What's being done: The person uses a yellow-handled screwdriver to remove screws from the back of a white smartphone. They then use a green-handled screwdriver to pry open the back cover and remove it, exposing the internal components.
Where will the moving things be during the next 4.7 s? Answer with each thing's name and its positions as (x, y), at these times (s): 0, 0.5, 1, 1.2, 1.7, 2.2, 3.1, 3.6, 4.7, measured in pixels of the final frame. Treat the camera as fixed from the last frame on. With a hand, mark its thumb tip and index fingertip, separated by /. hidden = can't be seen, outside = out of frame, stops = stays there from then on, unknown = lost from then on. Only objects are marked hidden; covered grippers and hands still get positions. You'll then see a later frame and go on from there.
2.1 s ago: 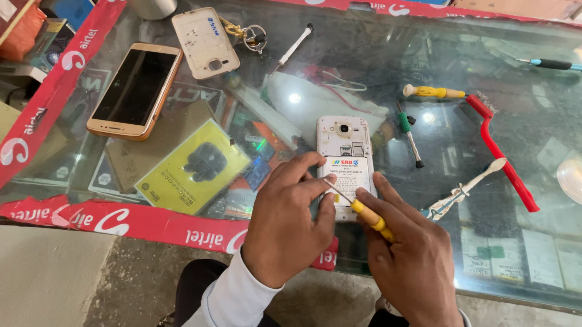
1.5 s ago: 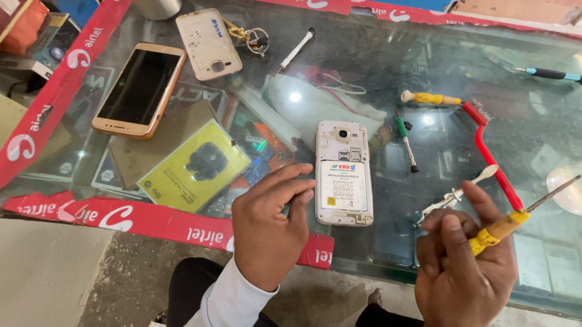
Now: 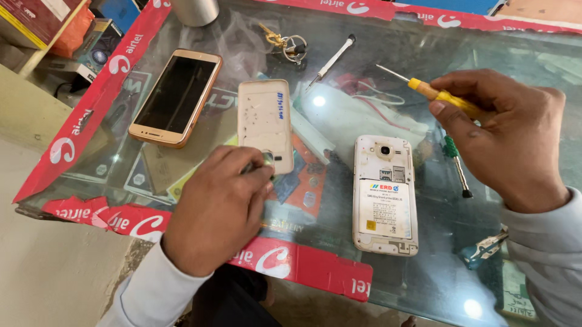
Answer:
yellow-handled screwdriver: (435, 94) (401, 110) (391, 107) (404, 94) (466, 47) (486, 43) (512, 41) stops
white phone back cover: (266, 125) (284, 147) stops
left hand: (263, 189)/(268, 176) (252, 161)/(256, 148) (266, 111)/(266, 110) (267, 114)/(262, 110) (388, 109)/(387, 107) (392, 123)/(399, 122) (402, 121)/(402, 123) (401, 122)/(409, 123) (401, 122)/(409, 126)
right hand: (433, 100)/(441, 79) (413, 121)/(413, 97) (404, 118)/(412, 101) (413, 102)/(426, 89) (468, 67)/(482, 37) (475, 62)/(490, 40) (483, 59)/(501, 39) stops

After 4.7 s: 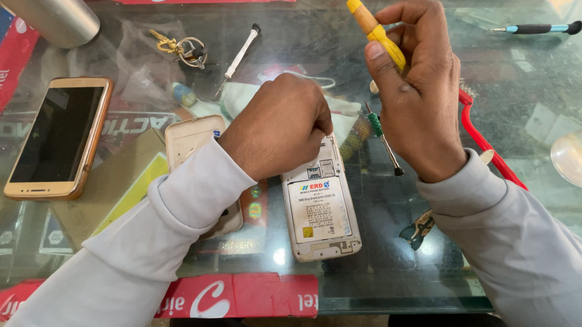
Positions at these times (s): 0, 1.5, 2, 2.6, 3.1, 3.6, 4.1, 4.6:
yellow-handled screwdriver: (373, 28) (412, 86) (412, 115) (414, 149) stops
green-handled screwdriver: (382, 135) (382, 135) (382, 142) (355, 83) (365, 85) (355, 97) (368, 87) (364, 61)
white smartphone with exposed battery: (319, 194) (316, 198) (314, 201) stops
left hand: (314, 129)/(325, 130) (305, 157)/(304, 135) (308, 159)/(304, 136) (313, 92)/(309, 80) (320, 99)/(314, 89) (324, 111)/(322, 95) (323, 98)/(319, 80) (301, 66)/(292, 58)
right hand: (372, 44)/(385, 22) (402, 116)/(420, 66) (371, 151)/(395, 145) (345, 98)/(340, 70) (349, 93)/(347, 88) (341, 109)/(340, 99) (350, 99)/(355, 94) (358, 70)/(364, 51)

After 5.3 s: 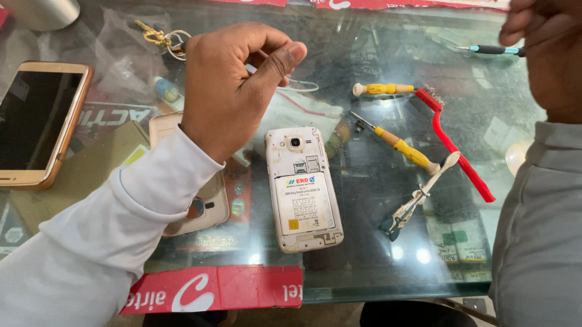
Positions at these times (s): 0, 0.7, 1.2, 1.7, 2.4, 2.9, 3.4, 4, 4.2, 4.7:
green-handled screwdriver: (351, 79) (350, 94) (347, 98) (346, 97) (350, 99) (349, 100) stops
left hand: (301, 48)/(292, 62) (275, 130)/(273, 122) (276, 132)/(272, 122) (274, 134)/(270, 123) (294, 121)/(300, 108) (295, 144)/(305, 120) (296, 144)/(311, 120) (297, 145)/(308, 121) (296, 144)/(308, 125) (296, 145)/(304, 128)
right hand: (495, 19)/(490, 9) (364, 90)/(355, 86) (358, 93)/(350, 89) (358, 93)/(351, 90) (362, 91)/(355, 89) (363, 97)/(355, 91) (363, 97)/(354, 92) stops

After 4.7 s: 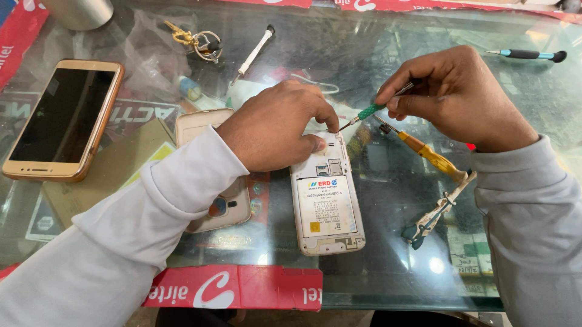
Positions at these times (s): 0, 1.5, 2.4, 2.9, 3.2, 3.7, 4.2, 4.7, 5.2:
green-handled screwdriver: (375, 108) (396, 83) (372, 168) (370, 120) (369, 123) (368, 124) (371, 119) stops
white smartphone with exposed battery: (326, 191) (326, 191) (322, 203) (321, 208) stops
left hand: (322, 148)/(330, 132) (320, 154)/(319, 132) (317, 163)/(311, 141) (306, 174)/(306, 145) (304, 176)/(306, 146) (299, 174)/(305, 148) stops
right hand: (393, 106)/(381, 99) (407, 78)/(405, 74) (363, 169)/(367, 149) (372, 122)/(361, 109) (373, 129)/(360, 114) (369, 132)/(360, 115) (370, 126)/(364, 112) stops

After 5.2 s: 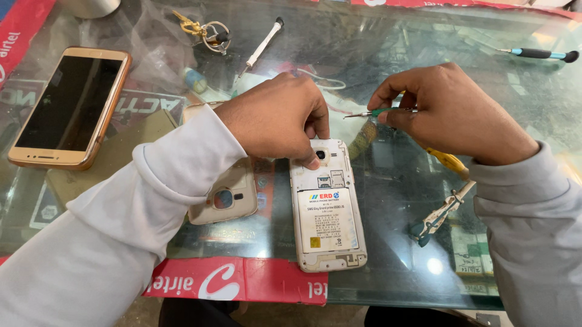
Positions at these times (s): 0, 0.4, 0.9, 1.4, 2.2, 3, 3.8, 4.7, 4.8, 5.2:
green-handled screwdriver: (382, 112) (380, 122) (374, 131) (371, 137) (377, 131) (372, 138) (372, 133) stops
left hand: (308, 167)/(313, 143) (307, 168)/(313, 142) (314, 164)/(318, 137) (322, 157)/(325, 138) stops
right hand: (383, 118)/(375, 104) (379, 127)/(371, 119) (376, 134)/(366, 122) (373, 145)/(362, 130) (379, 136)/(369, 125) (377, 144)/(362, 129) (376, 136)/(369, 127) (372, 129)/(370, 122) (374, 128)/(370, 123) (372, 124)/(372, 126)

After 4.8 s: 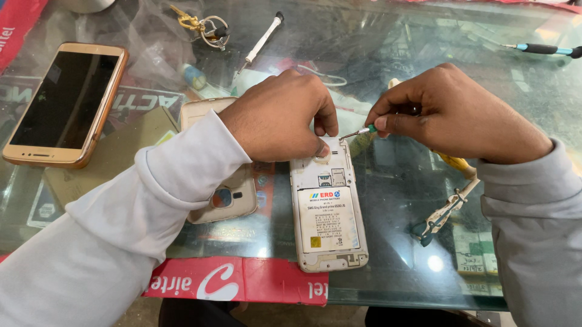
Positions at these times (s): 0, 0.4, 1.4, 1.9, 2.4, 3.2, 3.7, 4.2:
green-handled screwdriver: (376, 127) (376, 127) (376, 126) (376, 126) (384, 114) (397, 87) (403, 71) (403, 70)
left hand: (320, 154)/(325, 133) (319, 153)/(324, 132) (321, 157)/(345, 135) (318, 154)/(338, 138) stops
right hand: (376, 124)/(372, 119) (374, 120)/(374, 122) (372, 119)/(373, 122) (372, 118)/(376, 122) (384, 104)/(382, 107) (392, 100)/(392, 85) (400, 78)/(423, 50) (399, 77)/(419, 61)

